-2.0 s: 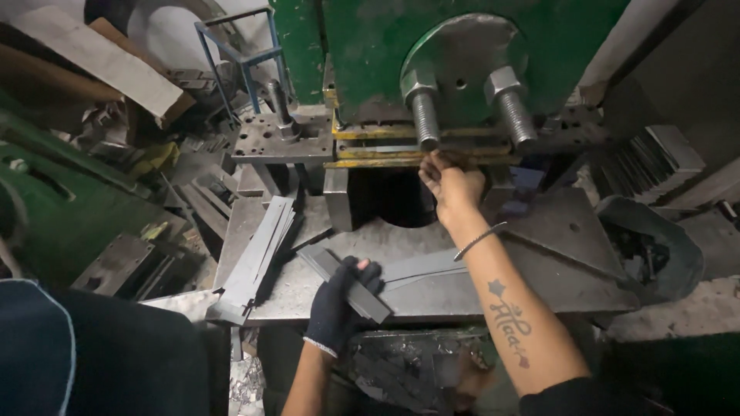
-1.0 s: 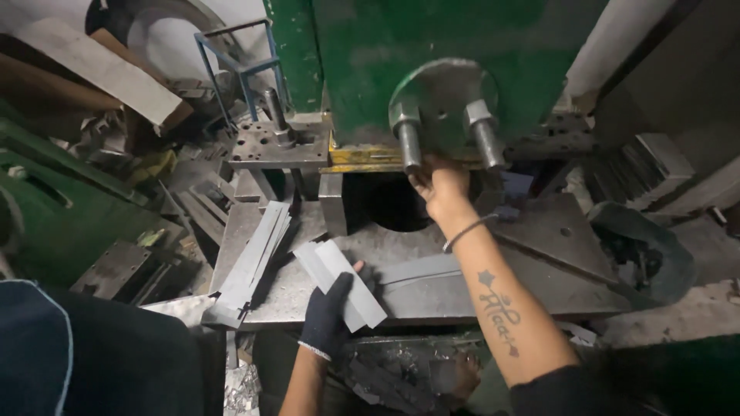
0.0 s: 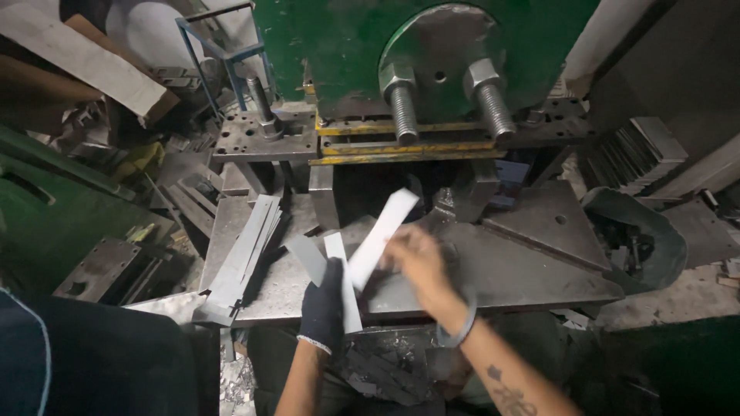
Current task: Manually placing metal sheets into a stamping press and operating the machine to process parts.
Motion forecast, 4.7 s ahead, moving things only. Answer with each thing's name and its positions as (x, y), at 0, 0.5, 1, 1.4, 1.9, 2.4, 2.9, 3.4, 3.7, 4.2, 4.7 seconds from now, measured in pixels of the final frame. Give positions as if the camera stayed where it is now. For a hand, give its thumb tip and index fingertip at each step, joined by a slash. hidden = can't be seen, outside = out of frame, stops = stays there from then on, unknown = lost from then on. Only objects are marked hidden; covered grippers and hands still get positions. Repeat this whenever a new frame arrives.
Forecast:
grey metal strip: (382, 239) (392, 143) (392, 147) (398, 144) (407, 201) (416, 257) hidden hidden hidden hidden hidden
grey metal strip: (342, 281) (338, 280) (345, 279) (344, 276) (343, 274) (350, 275) (393, 199) (395, 142) (394, 145) (398, 145) hidden
left hand: (334, 264)/(348, 273) (324, 262)/(350, 263) (335, 278)/(350, 261) (335, 280)/(349, 259) (334, 276)/(339, 264) (342, 274)/(343, 271) (342, 266)/(346, 252) (339, 272)/(347, 255) (346, 267)/(348, 255) (344, 275)/(347, 260) (342, 285)/(352, 262)
right hand: (386, 246)/(386, 240) (409, 154)/(411, 150) (417, 156)/(417, 154) (418, 155)/(418, 155) (422, 151)/(421, 148) (414, 264)/(412, 267) (394, 206)/(401, 206) (406, 147)/(413, 148) (417, 151)/(422, 152) (419, 152)/(420, 151) (423, 145)/(423, 142)

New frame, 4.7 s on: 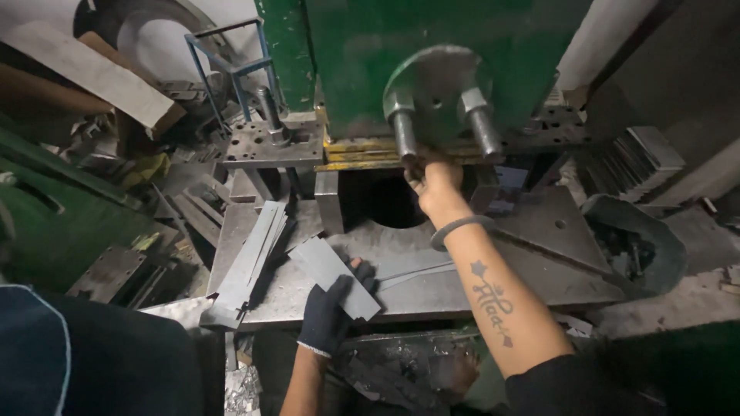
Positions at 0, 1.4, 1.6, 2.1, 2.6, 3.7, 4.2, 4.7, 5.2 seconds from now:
grey metal strip: hidden hidden hidden hidden hidden (382, 262) (400, 151) (395, 153) (391, 151)
left hand: (346, 285)/(356, 264) (336, 270)/(347, 265) (338, 270)/(351, 265) (334, 273)/(346, 263) (347, 281)/(348, 261) (344, 271)/(355, 281) (333, 269)/(349, 265) (335, 270)/(349, 266) (327, 270)/(348, 264)
right hand: (423, 153)/(424, 150) (419, 164)/(422, 159) (418, 161)/(420, 158) (425, 161)/(427, 159) (432, 161)/(434, 152) (395, 255)/(395, 252) (425, 163)/(432, 152) stops

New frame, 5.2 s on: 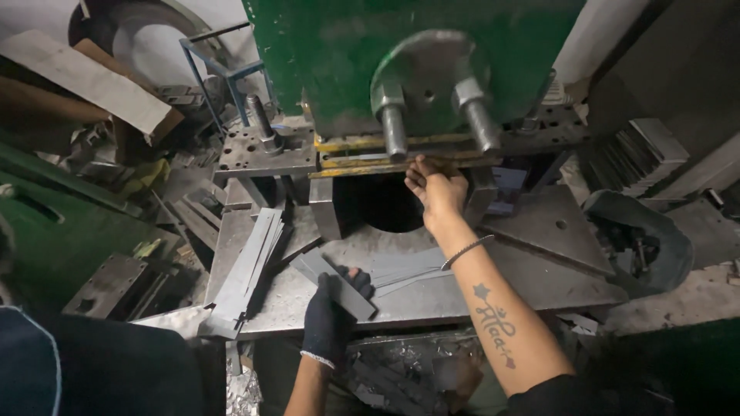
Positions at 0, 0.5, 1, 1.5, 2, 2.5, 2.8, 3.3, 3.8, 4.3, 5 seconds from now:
grey metal strip: (386, 156) (391, 159) (414, 259) hidden hidden hidden hidden hidden hidden hidden hidden
grey metal strip: hidden hidden (352, 285) (399, 201) (394, 159) (395, 158) (395, 157) (404, 206) (412, 254) hidden hidden
grey metal strip: hidden hidden hidden hidden hidden hidden hidden hidden (335, 292) (395, 206) (393, 154)
left hand: (323, 277)/(344, 270) (332, 277)/(351, 269) (347, 282)/(349, 277) (320, 273)/(341, 264) (325, 275)/(345, 267) (325, 275)/(347, 267) (323, 274)/(346, 268) (323, 274)/(346, 267) (321, 276)/(347, 285) stops
right hand: (423, 170)/(425, 162) (432, 165)/(428, 160) (419, 266)/(416, 273) (417, 204)/(418, 205) (417, 163)/(417, 162) (423, 162)/(424, 162) (421, 166)/(423, 165) (426, 164)/(423, 160) (415, 269)/(413, 273) (401, 217)/(402, 213) (411, 163)/(408, 163)

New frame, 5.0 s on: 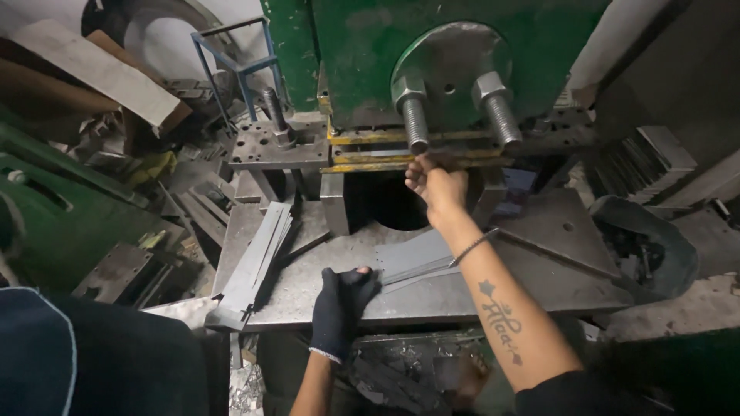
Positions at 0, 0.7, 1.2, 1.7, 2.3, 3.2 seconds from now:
grey metal strip: (405, 153) (401, 152) (399, 152) (421, 258) stops
left hand: (324, 271)/(359, 277) (321, 270)/(357, 276) (323, 269)/(357, 276) (325, 269)/(356, 276) (352, 286)/(344, 277) (354, 286)/(344, 293)
right hand: (423, 161)/(419, 162) (423, 167)/(421, 163) (425, 158)/(420, 154) (428, 268)/(424, 273) (443, 282)/(462, 260) (450, 284)/(465, 271)

